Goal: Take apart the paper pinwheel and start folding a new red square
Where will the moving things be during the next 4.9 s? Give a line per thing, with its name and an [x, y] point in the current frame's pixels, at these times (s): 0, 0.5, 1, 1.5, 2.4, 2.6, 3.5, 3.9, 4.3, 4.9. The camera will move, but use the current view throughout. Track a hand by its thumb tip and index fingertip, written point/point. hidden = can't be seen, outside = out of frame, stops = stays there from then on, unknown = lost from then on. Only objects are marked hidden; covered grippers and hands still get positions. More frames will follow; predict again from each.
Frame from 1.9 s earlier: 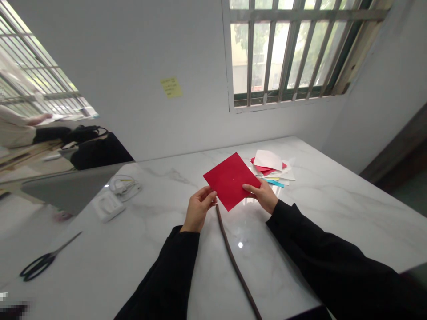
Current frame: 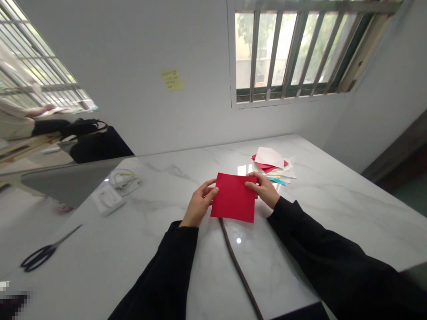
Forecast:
red paper square: [234, 197] [237, 190] [236, 191] [249, 196] [240, 193] [238, 193] [243, 212] stops
brown wooden stick: [234, 260] [234, 260] [234, 260] [239, 268] [204, 239] stops
left hand: [220, 188]/[219, 181] [231, 200]/[223, 184] [229, 202]/[224, 202] [222, 210]/[222, 196] [220, 206]/[218, 176] [222, 207]/[227, 203] [235, 218]/[234, 216] [235, 220]/[235, 214] [236, 221]/[234, 220] [237, 220]/[234, 218]
right hand: [244, 183]/[247, 180] [247, 179]/[247, 176] [246, 188]/[242, 180] [257, 200]/[255, 198] unknown

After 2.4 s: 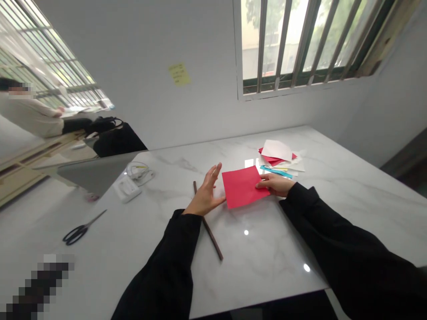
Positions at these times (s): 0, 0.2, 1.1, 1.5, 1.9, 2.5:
red paper square: [245, 185] [243, 184] [248, 202] stops
left hand: [226, 196]/[224, 168] [228, 197]/[233, 194] [240, 208]/[239, 206] [240, 210]/[240, 204] [242, 211]/[239, 210] [242, 210]/[240, 208]

